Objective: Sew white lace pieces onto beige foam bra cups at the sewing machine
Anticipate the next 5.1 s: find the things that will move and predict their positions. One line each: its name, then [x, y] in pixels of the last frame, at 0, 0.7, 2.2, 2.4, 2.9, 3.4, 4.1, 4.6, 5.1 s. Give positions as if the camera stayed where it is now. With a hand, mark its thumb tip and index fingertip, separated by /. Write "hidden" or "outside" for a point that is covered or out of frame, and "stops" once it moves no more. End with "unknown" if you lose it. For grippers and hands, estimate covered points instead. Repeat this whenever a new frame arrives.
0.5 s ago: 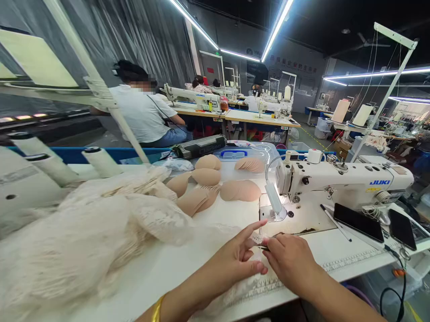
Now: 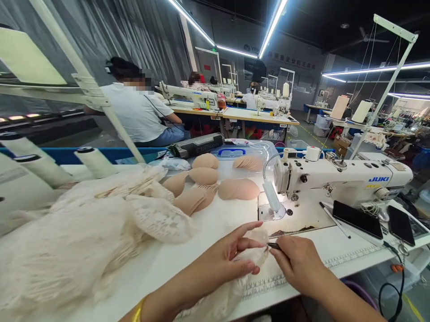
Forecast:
black metal thread snips: [273, 245] [302, 235] [316, 220] stops
white lace piece: [254, 250] [247, 247] [255, 259] [253, 256] [245, 272] [248, 237] [266, 222] [267, 223] [269, 224]
white lace piece: [218, 300] [206, 230] stops
beige foam bra cup: [193, 199] [193, 199] hidden [202, 212] [240, 268] [245, 233] [267, 225] [268, 225] [270, 225]
left hand: [261, 264]/[262, 224] [207, 225]/[212, 202] unknown
right hand: [273, 248]/[280, 259] [299, 236]/[303, 244] [272, 227]/[275, 236] [272, 221]/[272, 230] [261, 249]/[260, 255] [269, 228]/[257, 238] [278, 225]/[270, 230] unknown

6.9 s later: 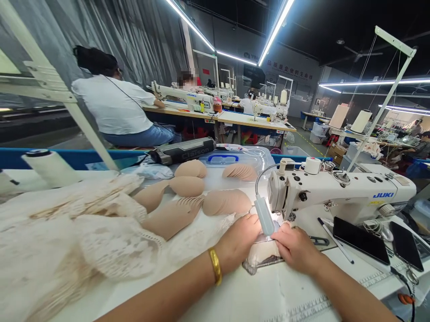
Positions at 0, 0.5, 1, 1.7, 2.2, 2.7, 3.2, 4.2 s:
white lace piece: [261, 241] [240, 268] [265, 291] [269, 294] [260, 295] [265, 294] [247, 263] [260, 271]
beige foam bra cup: [262, 240] [247, 272] [269, 294] [272, 295] [269, 298] [272, 299] [256, 269] [266, 262]
left hand: [259, 228]/[266, 235] [236, 294]/[252, 283] [239, 263]/[247, 267] [254, 263]/[259, 262] [260, 283]/[265, 270] [264, 275]/[270, 264] [243, 254]/[247, 245] unknown
right hand: [278, 243]/[273, 248] [252, 288]/[262, 248] [280, 295]/[292, 253] [283, 301]/[289, 262] [284, 296]/[287, 261] [284, 295]/[285, 265] [271, 300]/[275, 257] [284, 241]/[275, 251]

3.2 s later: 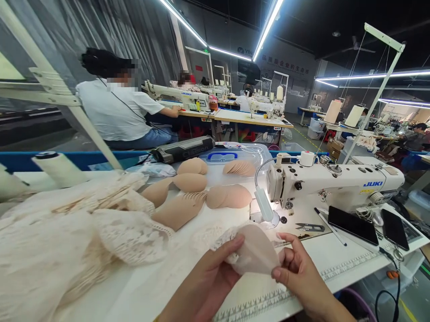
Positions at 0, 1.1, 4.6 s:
white lace piece: [249, 246] [261, 256] [265, 235]
beige foam bra cup: [257, 250] [266, 248] [266, 230]
right hand: [271, 275]/[274, 242] [283, 229]/[274, 238] [279, 235]/[272, 227]

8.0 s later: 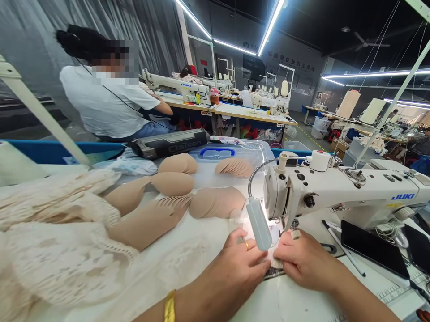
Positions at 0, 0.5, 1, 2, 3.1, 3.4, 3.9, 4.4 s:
white lace piece: [267, 250] [264, 255] [256, 251] [220, 241] [244, 207] stops
white lace piece: [173, 264] [173, 264] [173, 264] hidden [210, 305] [218, 314] [236, 313] [200, 230]
beige foam bra cup: [270, 252] [266, 254] [257, 253] [227, 239] [247, 209] stops
beige foam bra cup: [210, 203] [210, 203] [210, 203] [210, 203] [214, 204] [199, 206] outside [213, 258]
left hand: [254, 263]/[263, 273] [257, 243]/[271, 253] [247, 237]/[249, 248] [192, 258]/[193, 262] [217, 200]/[212, 201] [192, 206]/[189, 200] [227, 295]/[224, 258] unknown
right hand: [290, 257]/[287, 269] [285, 252]/[281, 261] [285, 249]/[279, 256] [274, 294]/[263, 297] [241, 268]/[253, 268] [242, 263]/[250, 266] [225, 301]/[240, 289] [255, 275]/[240, 288]

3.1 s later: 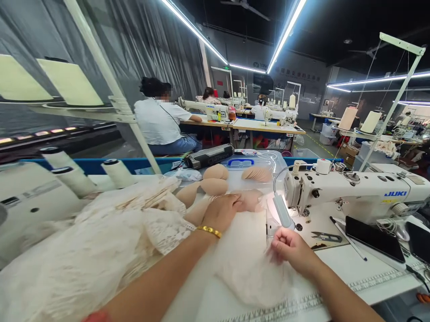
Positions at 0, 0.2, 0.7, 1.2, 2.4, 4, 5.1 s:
white lace piece: [250, 264] [255, 269] [266, 272] [239, 216] [268, 233] [273, 236] [252, 256]
beige foam bra cup: [243, 200] [237, 200] [251, 286] [249, 234] [280, 241] [278, 240] [262, 260]
left hand: [245, 198]/[241, 199] [233, 199]/[229, 196] [262, 255]/[256, 236] unknown
right hand: [268, 242]/[276, 246] [269, 238]/[273, 243] [260, 260]/[268, 256] [277, 248]/[268, 257] [293, 246]/[285, 252] [297, 240]/[290, 244] [270, 268]/[275, 246]

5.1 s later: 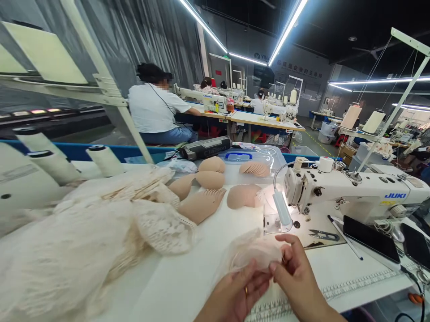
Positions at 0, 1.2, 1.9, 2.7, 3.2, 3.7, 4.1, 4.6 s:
white lace piece: [249, 253] [264, 260] [278, 263] [285, 268] [281, 263] [280, 258] [280, 247] [279, 245]
beige foam bra cup: [259, 259] [274, 264] [282, 260] [283, 249] [280, 244] [280, 240] stops
left hand: [258, 264]/[269, 266] [264, 242]/[271, 239] [269, 281]/[268, 287] [264, 263]/[275, 267] [269, 254]/[269, 260] unknown
right hand: [267, 267]/[272, 244] [280, 264]/[290, 235] [286, 239]/[285, 249] [295, 234]/[290, 243] [296, 235]/[284, 240] [298, 235]/[293, 245] [301, 228]/[295, 233] [300, 227]/[292, 229]

